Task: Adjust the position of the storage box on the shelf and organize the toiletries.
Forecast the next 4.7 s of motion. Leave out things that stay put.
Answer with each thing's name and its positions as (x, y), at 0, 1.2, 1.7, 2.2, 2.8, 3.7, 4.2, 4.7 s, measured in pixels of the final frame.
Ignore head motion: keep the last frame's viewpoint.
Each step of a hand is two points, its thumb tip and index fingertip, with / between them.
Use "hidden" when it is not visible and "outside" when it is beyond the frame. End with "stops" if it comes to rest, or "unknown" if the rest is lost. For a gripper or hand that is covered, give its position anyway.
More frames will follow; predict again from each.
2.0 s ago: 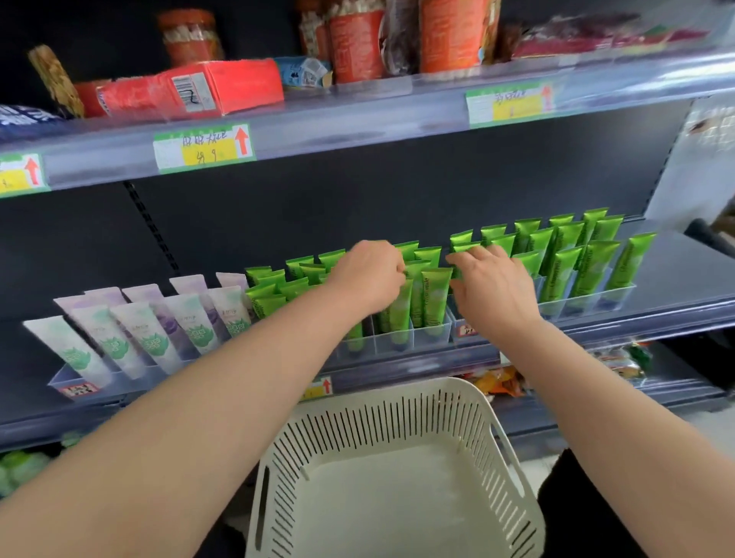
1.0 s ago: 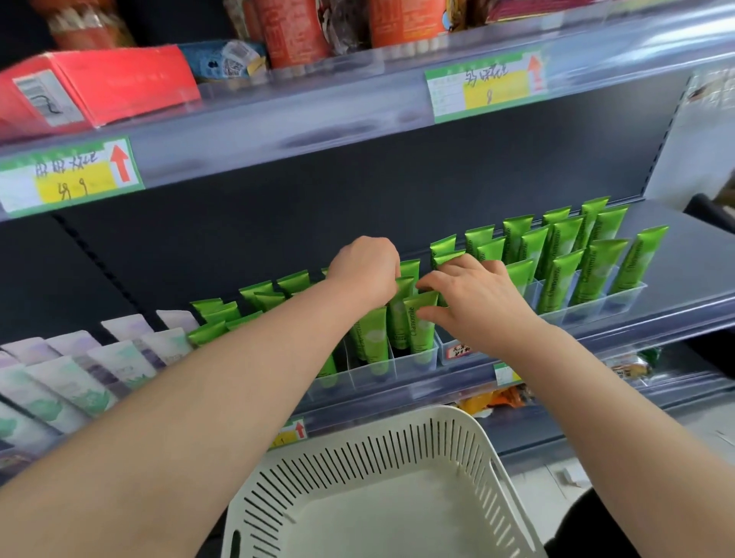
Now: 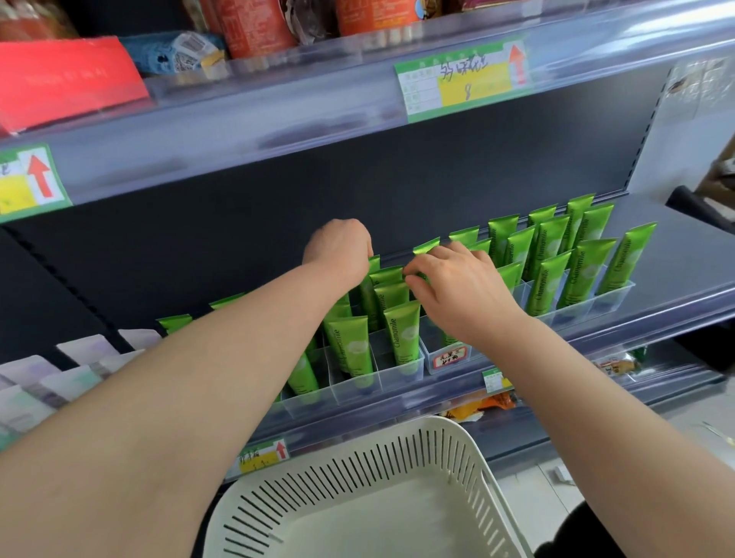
left hand: (353, 255)/(369, 253) (323, 280)/(329, 273) (338, 296)/(346, 292) (313, 273)/(321, 274) (303, 268)/(308, 267) (327, 265)/(340, 261) (286, 277)/(289, 262) (241, 305)/(241, 288)
right hand: (412, 270)/(411, 272) (347, 316)/(350, 318) (380, 286)/(365, 284) (367, 272)/(356, 270) (355, 268)/(334, 272) (381, 269)/(356, 262) (337, 280)/(326, 270) (287, 326)/(285, 324)

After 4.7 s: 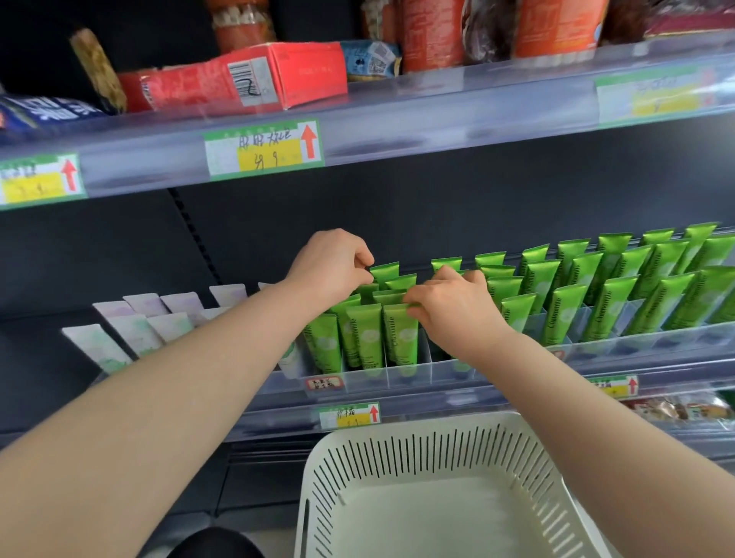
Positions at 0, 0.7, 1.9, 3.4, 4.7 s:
left hand: (370, 276)/(370, 262) (392, 292)/(397, 286) (389, 255)/(401, 257) (386, 263)/(391, 259) (347, 291)/(351, 285)
right hand: (409, 300)/(404, 299) (439, 293)/(434, 286) (446, 277)/(438, 270) (425, 281)/(410, 286) (367, 301)/(370, 311)

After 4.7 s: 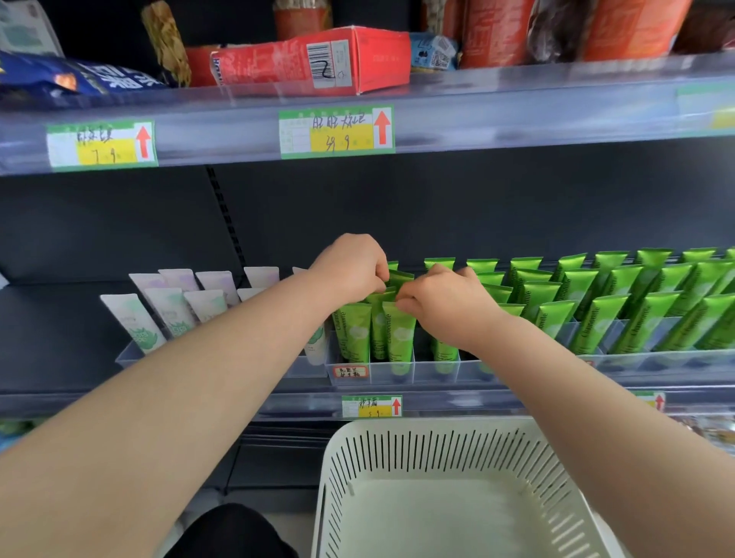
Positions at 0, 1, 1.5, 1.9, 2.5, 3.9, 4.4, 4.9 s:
left hand: (383, 282)/(387, 277) (396, 269)/(402, 262) (397, 255)/(399, 256) (388, 256)/(398, 255) (380, 253)/(386, 245) (342, 298)/(360, 265) (354, 283)/(361, 259) (346, 277)/(363, 269)
right hand: (404, 294)/(404, 305) (439, 275)/(425, 268) (440, 269)/(421, 260) (438, 266)/(427, 261) (425, 269)/(408, 261) (386, 286)/(380, 285) stops

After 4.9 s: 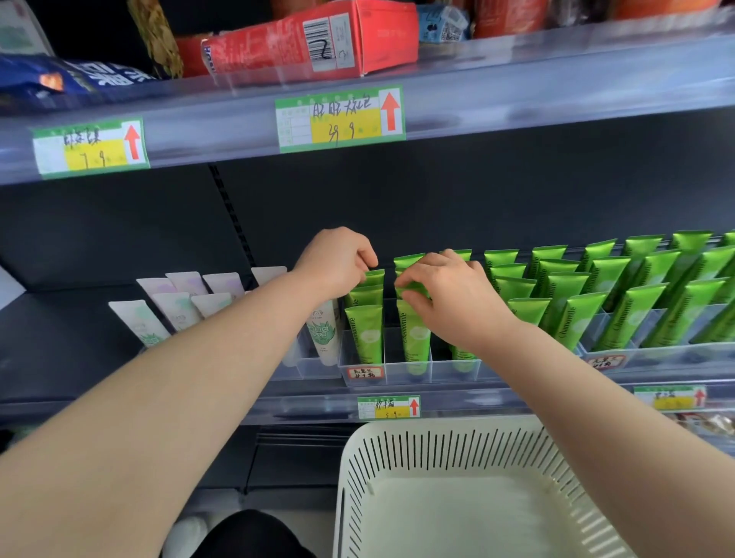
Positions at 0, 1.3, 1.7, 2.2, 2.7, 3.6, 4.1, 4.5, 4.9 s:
left hand: (357, 274)/(375, 265) (361, 262)/(376, 251) (313, 253)/(328, 241) (272, 291)/(281, 285) (263, 299)/(264, 301) (171, 290)/(189, 274) (160, 305)/(177, 308) (126, 295)/(154, 287) (110, 310)/(138, 311)
right hand: (404, 285)/(397, 280) (395, 278)/(393, 278) (353, 277)/(346, 270) (315, 281)/(312, 293) (307, 292)/(298, 298) (214, 290)/(212, 287) (225, 299)/(218, 306) (196, 291)/(196, 300) (195, 292)/(196, 301)

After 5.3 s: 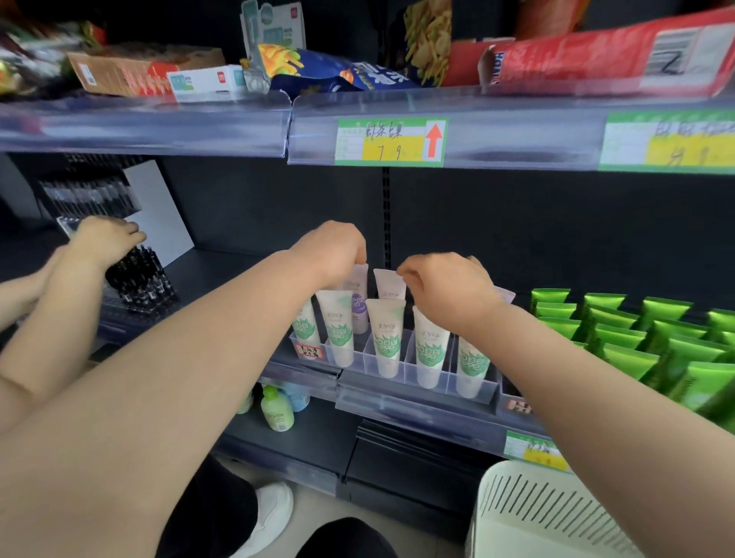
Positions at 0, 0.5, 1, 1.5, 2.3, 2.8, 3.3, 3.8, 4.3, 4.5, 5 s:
left hand: (338, 257)/(357, 260) (431, 270)/(443, 270) (427, 269)/(440, 270) (369, 252)/(382, 249) (360, 255)/(371, 253) (326, 255)/(339, 259) (329, 252)/(344, 248) (414, 244)/(427, 239) (622, 312)/(656, 298) (706, 370)/outside (594, 430)/(611, 413)
right hand: (421, 273)/(403, 275) (500, 285)/(483, 272) (504, 287)/(488, 277) (426, 267)/(418, 261) (421, 273)/(416, 270) (413, 260)/(412, 253) (408, 266)/(411, 257) (470, 277)/(465, 260) outside/(722, 368) outside outside

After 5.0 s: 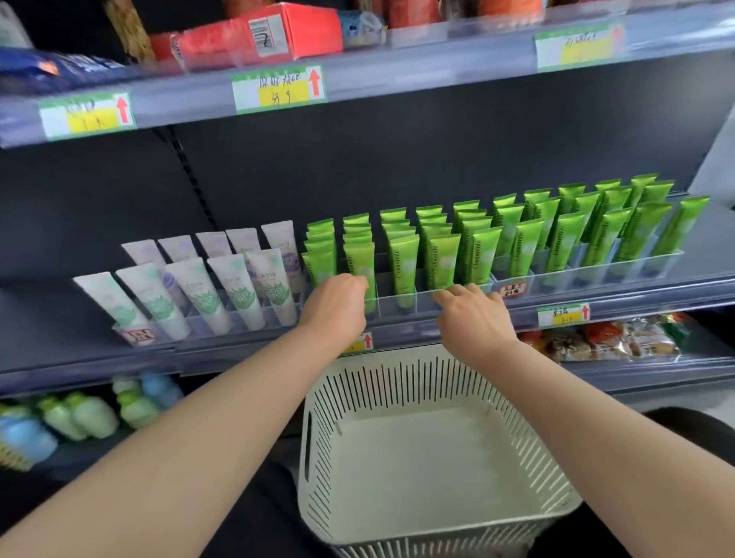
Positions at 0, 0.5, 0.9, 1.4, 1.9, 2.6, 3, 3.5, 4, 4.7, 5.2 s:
clear storage box of green tubes: (403, 296) (403, 296) (405, 297) (404, 295) (405, 295) (404, 295) (405, 296) (414, 294) (436, 290) (459, 284) (468, 282)
second clear storage box of green tubes: (587, 266) (587, 266) (587, 266) (587, 266) (587, 266) (587, 266) (587, 266) (598, 263) (623, 261) (652, 259) (658, 257)
left hand: (348, 305)/(359, 292) (422, 319)/(434, 305) (363, 324)/(374, 301) (310, 333)/(310, 311) (310, 333)/(313, 306) (311, 339)/(317, 303) (315, 336)/(322, 309) (331, 333)/(336, 306) (359, 329)/(360, 301) (382, 319)/(385, 299) (388, 321)/(392, 294)
right hand: (446, 314)/(436, 295) (506, 322)/(500, 287) (443, 325)/(431, 289) (408, 326)/(398, 292) (411, 331)/(398, 291) (422, 331)/(401, 292) (426, 327)/(403, 292) (437, 323)/(415, 290) (460, 316)/(440, 289) (463, 308)/(465, 286) (464, 309)/(469, 284)

